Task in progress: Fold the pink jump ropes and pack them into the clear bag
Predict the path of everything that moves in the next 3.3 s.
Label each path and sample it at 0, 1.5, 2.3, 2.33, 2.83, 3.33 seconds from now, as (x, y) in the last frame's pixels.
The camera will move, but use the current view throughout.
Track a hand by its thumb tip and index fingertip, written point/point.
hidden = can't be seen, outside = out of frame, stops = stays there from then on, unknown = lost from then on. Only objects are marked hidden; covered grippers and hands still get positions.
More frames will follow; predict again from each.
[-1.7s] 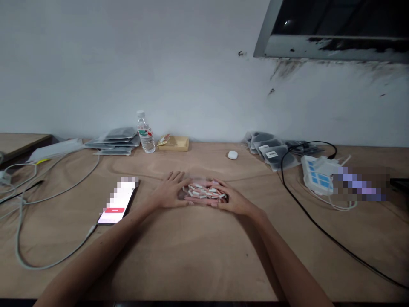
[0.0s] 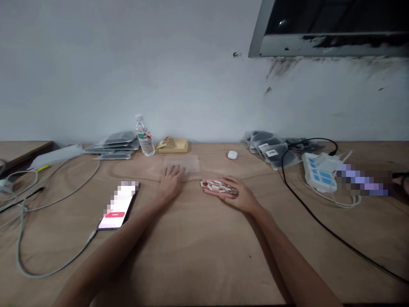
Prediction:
pink beaded jump rope: (219, 188) (198, 192) (199, 192) (199, 192) (200, 193) (201, 189)
left hand: (177, 179)/(185, 169) (195, 199)/(196, 186) (197, 202)/(195, 183) (198, 202)/(196, 183) (199, 205)/(195, 181) (195, 203)/(201, 183)
right hand: (220, 196)/(217, 182) (209, 202)/(206, 181) (209, 202)/(205, 180) (209, 202)/(205, 180) (216, 189)/(211, 177) (219, 184)/(211, 178)

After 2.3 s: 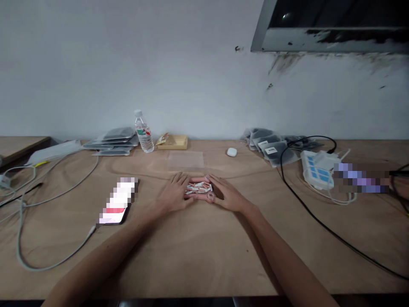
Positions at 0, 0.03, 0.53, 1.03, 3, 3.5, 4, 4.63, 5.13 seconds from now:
left hand: (197, 198)/(195, 179) (198, 198)/(196, 179) (199, 200)/(195, 177) (195, 199)/(201, 180) (198, 193)/(203, 195) unknown
right hand: (209, 198)/(205, 177) (208, 198)/(205, 177) (216, 185)/(211, 174) (219, 181)/(211, 175) (200, 167)/(183, 167) (194, 172)/(184, 170) (195, 173)/(185, 170) (195, 175)/(186, 173) (197, 177)/(186, 173)

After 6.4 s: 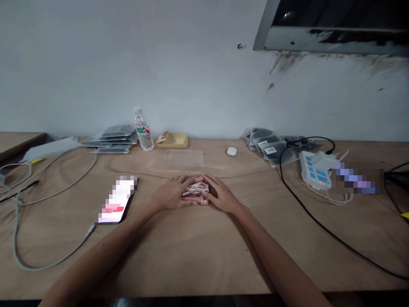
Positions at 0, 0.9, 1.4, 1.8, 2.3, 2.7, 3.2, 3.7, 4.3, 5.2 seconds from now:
pink beaded jump rope: (195, 190) (195, 189) (196, 189) (198, 190) (198, 190) (196, 192) (203, 188) (204, 191) (211, 187) (209, 188)
clear plastic bag: (185, 158) (185, 158) (185, 158) (185, 158) (185, 158) (185, 158) (180, 164) (178, 171) (173, 176) (184, 183)
left hand: (198, 204)/(201, 179) (194, 199)/(191, 182) (194, 198)/(191, 182) (194, 200)/(194, 181) (194, 200)/(193, 181) (183, 181)/(182, 166) (180, 181)/(181, 171) (177, 178)/(173, 164) (180, 188)/(174, 166) (189, 198)/(185, 173)
right hand: (203, 192)/(201, 175) (201, 194)/(199, 177) (205, 201)/(203, 177) (205, 204)/(202, 180) (203, 204)/(203, 175) (205, 200)/(199, 182) (205, 201)/(200, 180) (210, 201)/(202, 186) (213, 196)/(208, 181) (211, 195)/(206, 182)

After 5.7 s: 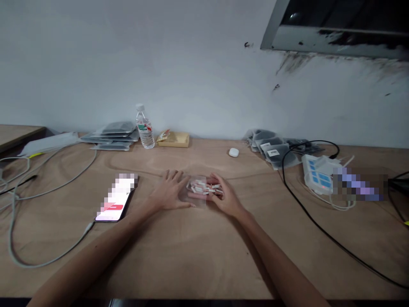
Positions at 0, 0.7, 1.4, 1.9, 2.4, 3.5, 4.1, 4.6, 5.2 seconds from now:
pink beaded jump rope: (205, 188) (201, 188) (194, 189) (195, 192) (195, 192) (191, 187) (190, 188) (192, 187) (197, 186)
left hand: (194, 207)/(191, 177) (191, 202)/(188, 175) (190, 203)/(189, 175) (198, 208)/(194, 179) (199, 208)/(195, 180) (195, 199)/(191, 176) (194, 201)/(190, 176) (195, 199)/(187, 175) (185, 185)/(188, 181)
right hand: (210, 193)/(210, 174) (216, 201)/(213, 179) (210, 201)/(209, 178) (206, 203)/(203, 187) (208, 199)/(206, 183) (216, 188)/(212, 178) (212, 193)/(211, 174) (199, 201)/(200, 181) (214, 186)/(209, 176)

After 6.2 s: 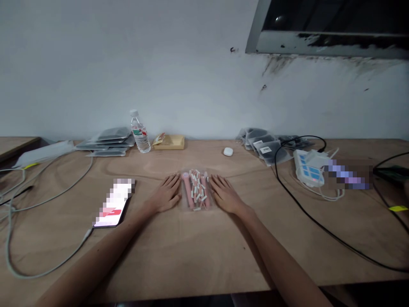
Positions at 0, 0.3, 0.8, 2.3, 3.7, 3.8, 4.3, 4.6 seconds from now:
pink beaded jump rope: (196, 189) (196, 189) (196, 189) (180, 186) (186, 189) (186, 189) (190, 194) (192, 194)
clear plastic bag: (196, 190) (196, 190) (196, 190) (182, 185) (187, 188) (186, 188) (188, 193) (190, 193)
left hand: (179, 195)/(181, 179) (179, 195)/(181, 179) (179, 195)/(182, 179) (170, 174)/(171, 172) (189, 201)/(188, 179) (189, 200)/(187, 179) (191, 208)/(192, 183) (191, 209)/(191, 182)
right hand: (212, 192)/(207, 179) (212, 190)/(207, 180) (213, 191)/(207, 181) (204, 197)/(199, 185) (202, 201)/(206, 174) (202, 200)/(206, 174) (203, 194)/(199, 191) (206, 192)/(203, 191)

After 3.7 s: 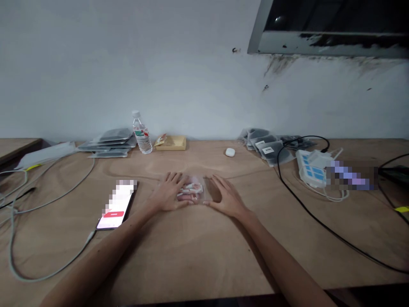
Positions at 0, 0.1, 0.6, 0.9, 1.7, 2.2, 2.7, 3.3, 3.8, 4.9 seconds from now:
pink beaded jump rope: (189, 190) (189, 190) (193, 195) (195, 195) (200, 192) (207, 189) (204, 190) (216, 186) (197, 195) (198, 194)
clear plastic bag: (190, 189) (189, 189) (191, 194) (193, 195) (190, 191) (186, 188) (185, 189) (173, 169) (182, 167) (182, 167)
left hand: (192, 202)/(191, 180) (192, 202)/(190, 180) (194, 210)/(195, 184) (195, 211)/(194, 184) (191, 208)/(192, 180) (189, 203)/(187, 178) (188, 206)/(187, 179) (174, 180)/(178, 177) (188, 188)/(191, 174) (194, 205)/(196, 187)
right hand: (205, 202)/(209, 175) (205, 202)/(209, 175) (206, 195)/(202, 192) (209, 193)/(206, 193) (207, 200)/(203, 182) (213, 197)/(208, 185) (207, 201)/(204, 187) (220, 193)/(216, 183) (196, 202)/(195, 183) (214, 188)/(207, 180)

